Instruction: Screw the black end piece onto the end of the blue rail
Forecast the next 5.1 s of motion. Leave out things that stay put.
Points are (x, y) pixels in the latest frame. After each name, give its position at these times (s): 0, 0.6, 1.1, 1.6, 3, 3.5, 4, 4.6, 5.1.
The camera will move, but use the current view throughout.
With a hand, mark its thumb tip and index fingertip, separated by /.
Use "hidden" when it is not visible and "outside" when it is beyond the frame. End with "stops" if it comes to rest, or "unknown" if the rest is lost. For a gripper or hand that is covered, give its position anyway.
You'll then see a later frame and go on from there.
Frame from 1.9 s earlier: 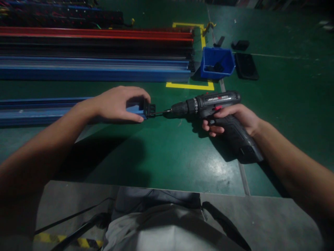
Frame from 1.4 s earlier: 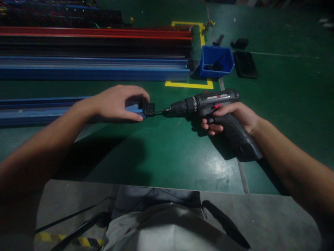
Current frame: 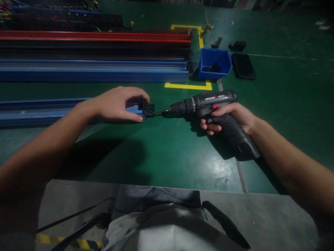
right hand: (212, 116)/(203, 117) (211, 115)/(203, 118) (212, 115)/(204, 118) (212, 116)/(203, 117) (213, 115)/(205, 121) (215, 117)/(204, 122) (214, 118)/(206, 124) stops

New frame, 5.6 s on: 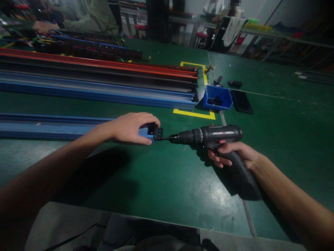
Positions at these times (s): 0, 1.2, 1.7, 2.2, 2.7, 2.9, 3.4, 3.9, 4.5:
left hand: (151, 141)/(158, 128) (151, 141)/(159, 128) (151, 142)/(158, 128) (152, 142)/(158, 130) (152, 142)/(158, 130) (152, 141)/(158, 131) (158, 139)/(155, 131) (154, 139)/(156, 132) (152, 140)/(158, 131)

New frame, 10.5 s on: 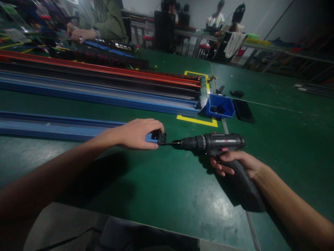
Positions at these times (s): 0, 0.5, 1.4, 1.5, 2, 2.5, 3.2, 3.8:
right hand: (221, 158)/(216, 164) (221, 158)/(214, 162) (222, 157)/(214, 162) (222, 157)/(213, 161) (221, 155)/(213, 160) stops

